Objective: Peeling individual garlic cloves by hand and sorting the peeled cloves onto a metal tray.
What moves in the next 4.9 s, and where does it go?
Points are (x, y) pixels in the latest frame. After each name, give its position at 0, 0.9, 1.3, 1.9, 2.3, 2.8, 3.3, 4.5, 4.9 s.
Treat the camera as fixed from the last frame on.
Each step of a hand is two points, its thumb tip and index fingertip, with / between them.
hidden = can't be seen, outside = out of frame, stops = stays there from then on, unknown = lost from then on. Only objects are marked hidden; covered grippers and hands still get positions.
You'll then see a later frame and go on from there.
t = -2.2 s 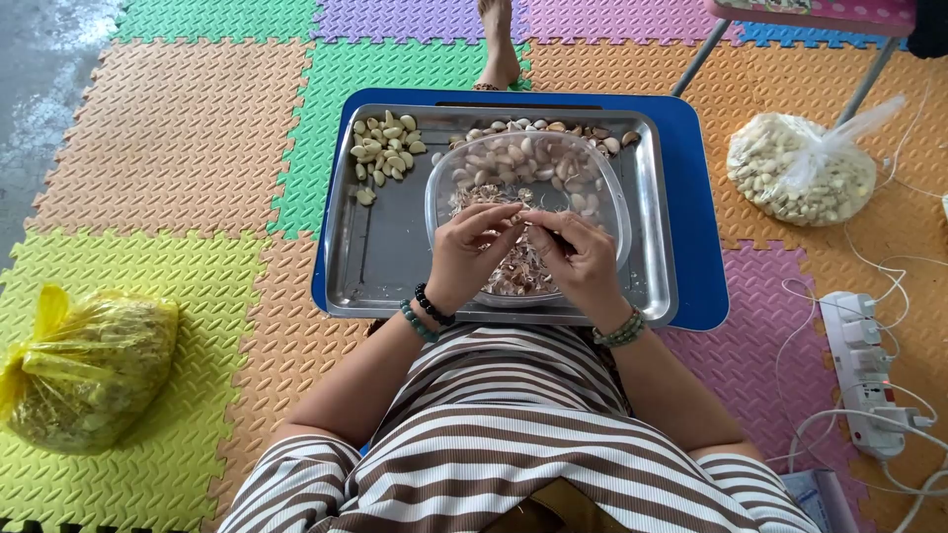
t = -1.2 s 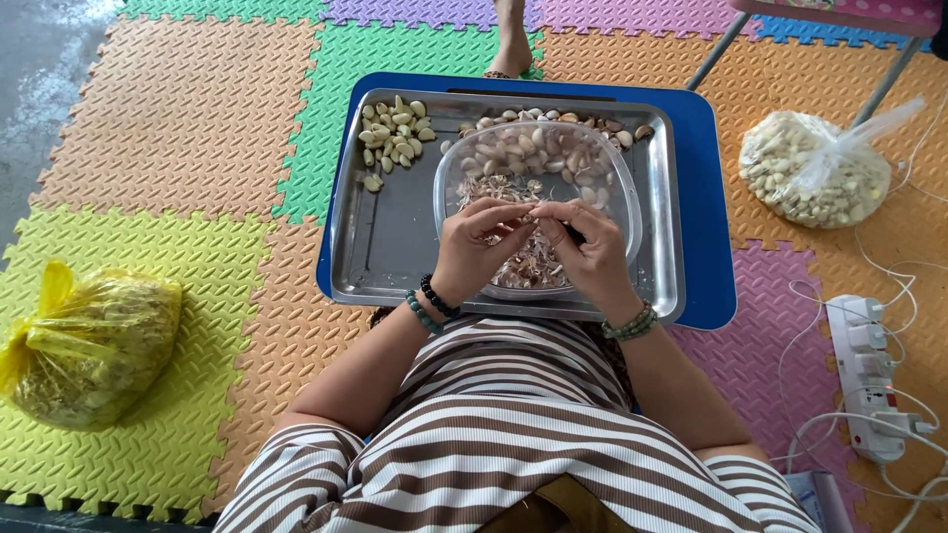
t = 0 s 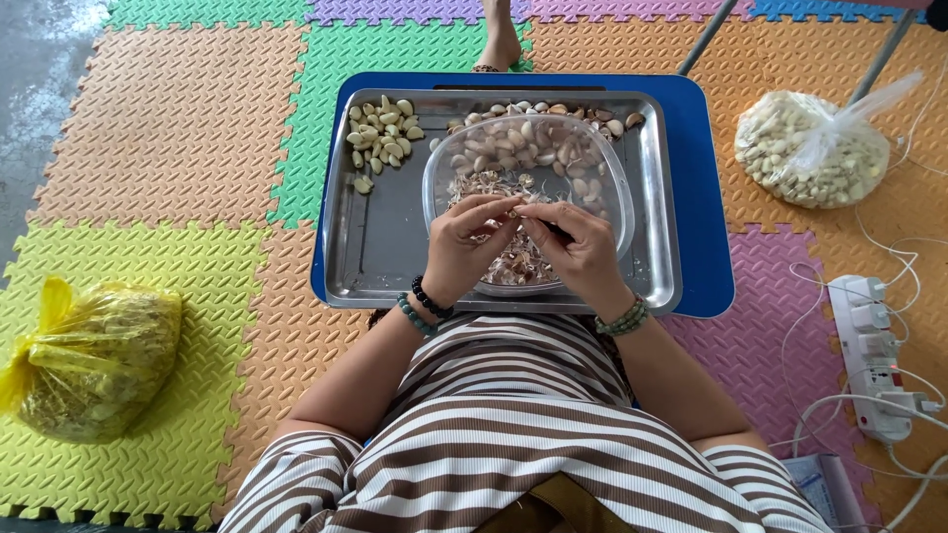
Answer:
small black-handled knife: (558, 232) (589, 216) (560, 229) (556, 231) (557, 233) (560, 231) (573, 220) (560, 228) (564, 227)
left hand: (516, 220)/(515, 198) (509, 211)/(509, 193) (519, 219)/(514, 201) (516, 221)/(513, 202) (518, 221)/(514, 203) (520, 222)/(514, 206) (519, 226)/(516, 206) (521, 222)/(507, 208) (521, 224)/(507, 215)
right hand: (522, 220)/(519, 208) (568, 201)/(561, 191) (521, 220)/(522, 208) (523, 219)/(520, 211) (522, 219)/(518, 210) (529, 218)/(522, 211) (539, 209)/(534, 201) (528, 210)/(520, 202) (531, 209)/(525, 206)

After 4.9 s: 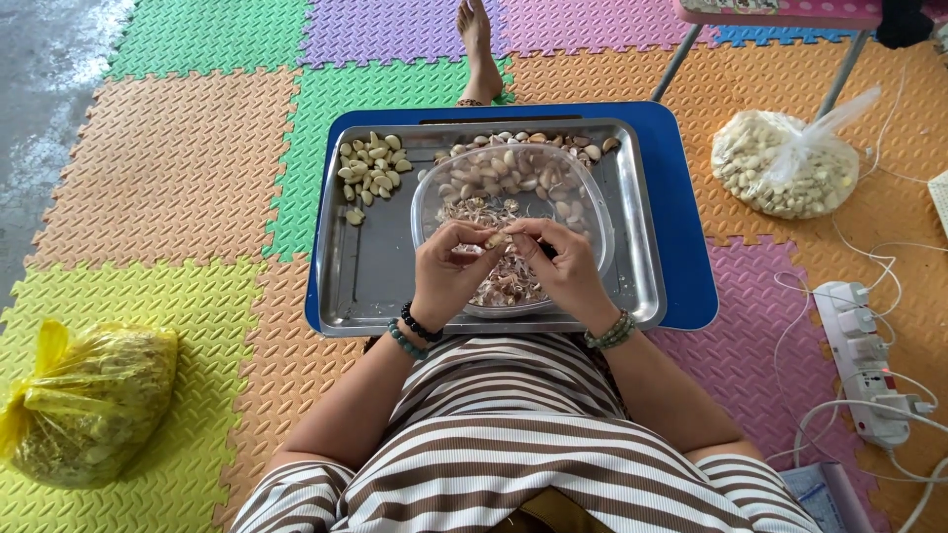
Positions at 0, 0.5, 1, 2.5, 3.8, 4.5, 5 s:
left hand: (505, 246)/(491, 238) (496, 236)/(488, 218) (501, 241)/(491, 226) (508, 250)/(503, 232) (500, 239)/(492, 220) (503, 246)/(500, 228) (504, 247)/(499, 230)
right hand: (512, 232)/(507, 229) (520, 229)/(523, 223) (505, 239)/(502, 228) (508, 239)/(503, 233) (532, 225)/(524, 219) (505, 240)/(502, 231) (512, 237)/(507, 230)

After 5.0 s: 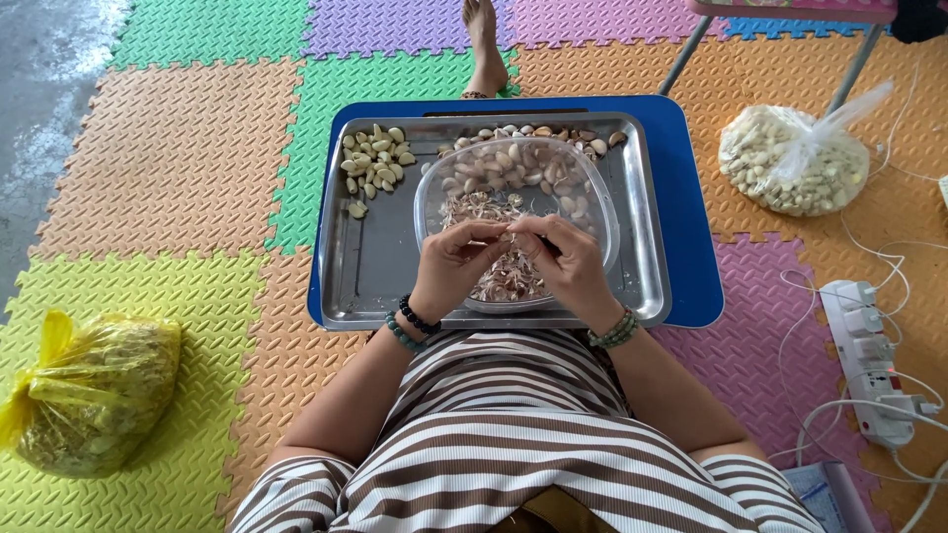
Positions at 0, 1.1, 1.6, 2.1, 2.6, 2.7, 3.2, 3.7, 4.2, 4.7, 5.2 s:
plump garlic clove: (507, 232) (502, 238) (499, 230) (481, 221) (489, 223) (494, 226) (504, 242) (506, 227) (504, 228) (504, 229) (495, 218)
left hand: (508, 244)/(504, 227) (512, 252)/(503, 226) (505, 242)/(498, 222) (481, 226)/(490, 211) (496, 234)/(494, 213) (500, 238)/(498, 217) (513, 254)/(507, 233) (512, 239)/(506, 220) (507, 237)/(502, 217) (509, 240)/(501, 223) (502, 227)/(499, 210)
right hand: (517, 234)/(511, 227) (513, 238)/(508, 233) (528, 229)/(521, 223) (511, 238)/(505, 231) (529, 232)/(522, 226) (529, 235)/(520, 225) (516, 237)/(511, 227) (525, 232)/(518, 216) (512, 232)/(509, 221) (514, 232)/(510, 227) (536, 221)/(528, 215)

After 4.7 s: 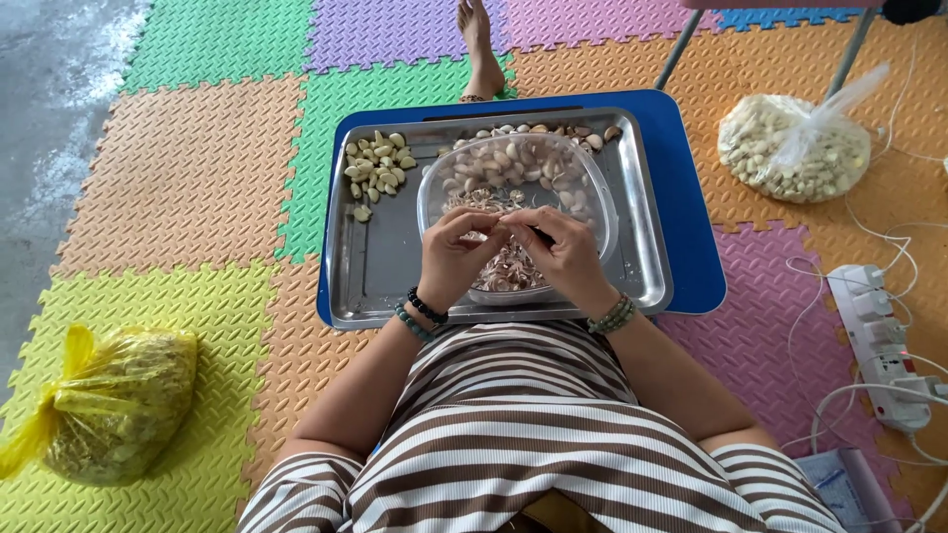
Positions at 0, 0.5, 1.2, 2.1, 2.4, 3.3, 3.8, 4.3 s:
small black-handled knife: (542, 235) (558, 226) (546, 235) (551, 229) (562, 224) (548, 236) stops
right hand: (510, 224)/(507, 219) (531, 212)/(524, 207) (514, 224)/(516, 213) (522, 218)/(517, 213) (538, 208)/(530, 204) (512, 222)/(507, 210) (513, 220)/(504, 212) (522, 217)/(513, 212)

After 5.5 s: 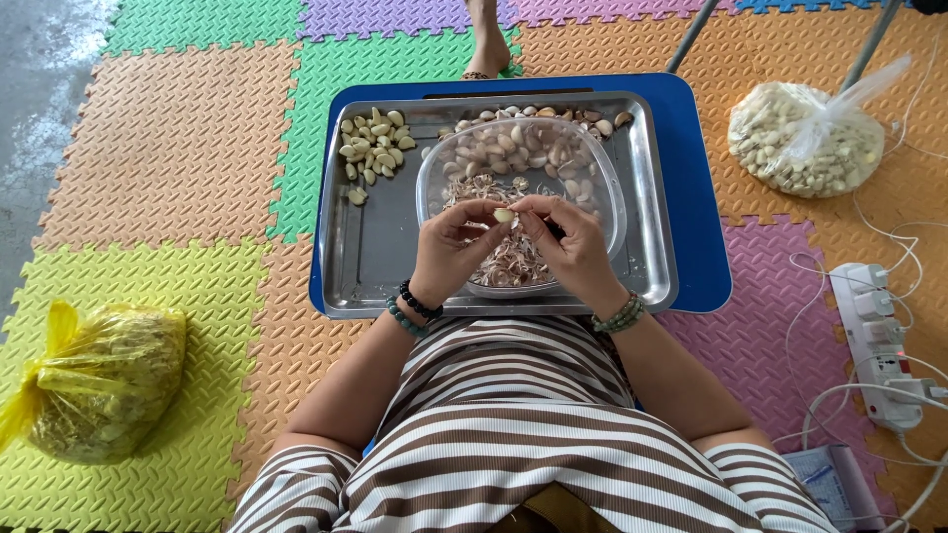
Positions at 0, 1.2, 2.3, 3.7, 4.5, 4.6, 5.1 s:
plump garlic clove: (504, 215) (361, 151) hidden hidden hidden hidden hidden
slender garlic clove: (622, 118) (622, 118) (620, 127) (507, 195) (504, 206) stops
small black-handled knife: (552, 228) hidden (686, 161) (550, 214) (542, 225) (544, 222) (551, 215)
left hand: (511, 227)/(503, 207) (357, 156)/(357, 142) (436, 171)/(440, 152) (508, 207)/(503, 189) (505, 220)/(499, 200) (505, 220)/(501, 200) (493, 214)/(495, 192)
right hand: (521, 211)/(513, 202) (564, 164)/(546, 149) (613, 145)/(616, 135) (520, 202)/(511, 189) (509, 212)/(504, 207) (511, 212)/(508, 206) (524, 200)/(515, 193)

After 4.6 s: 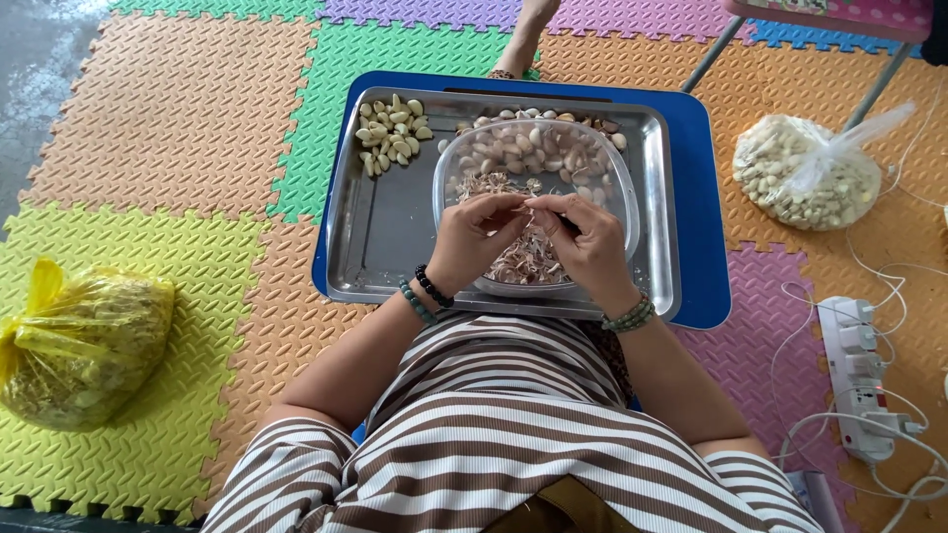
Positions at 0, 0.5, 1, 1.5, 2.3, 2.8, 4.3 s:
slender garlic clove: (526, 203) (520, 201) (490, 186) (499, 192) (520, 200) (524, 205) (531, 198)
left hand: (526, 218)/(523, 198) (515, 211)/(519, 189) (498, 193)/(503, 174) (510, 203)/(500, 183) (522, 211)/(517, 195) (522, 215)/(517, 201) (529, 206)/(533, 181)
right hand: (535, 210)/(532, 204) (550, 199)/(541, 192) (549, 201)/(540, 195) (540, 206)/(541, 200) (538, 210)/(530, 193) (527, 213)/(525, 205) (553, 210)/(556, 187)

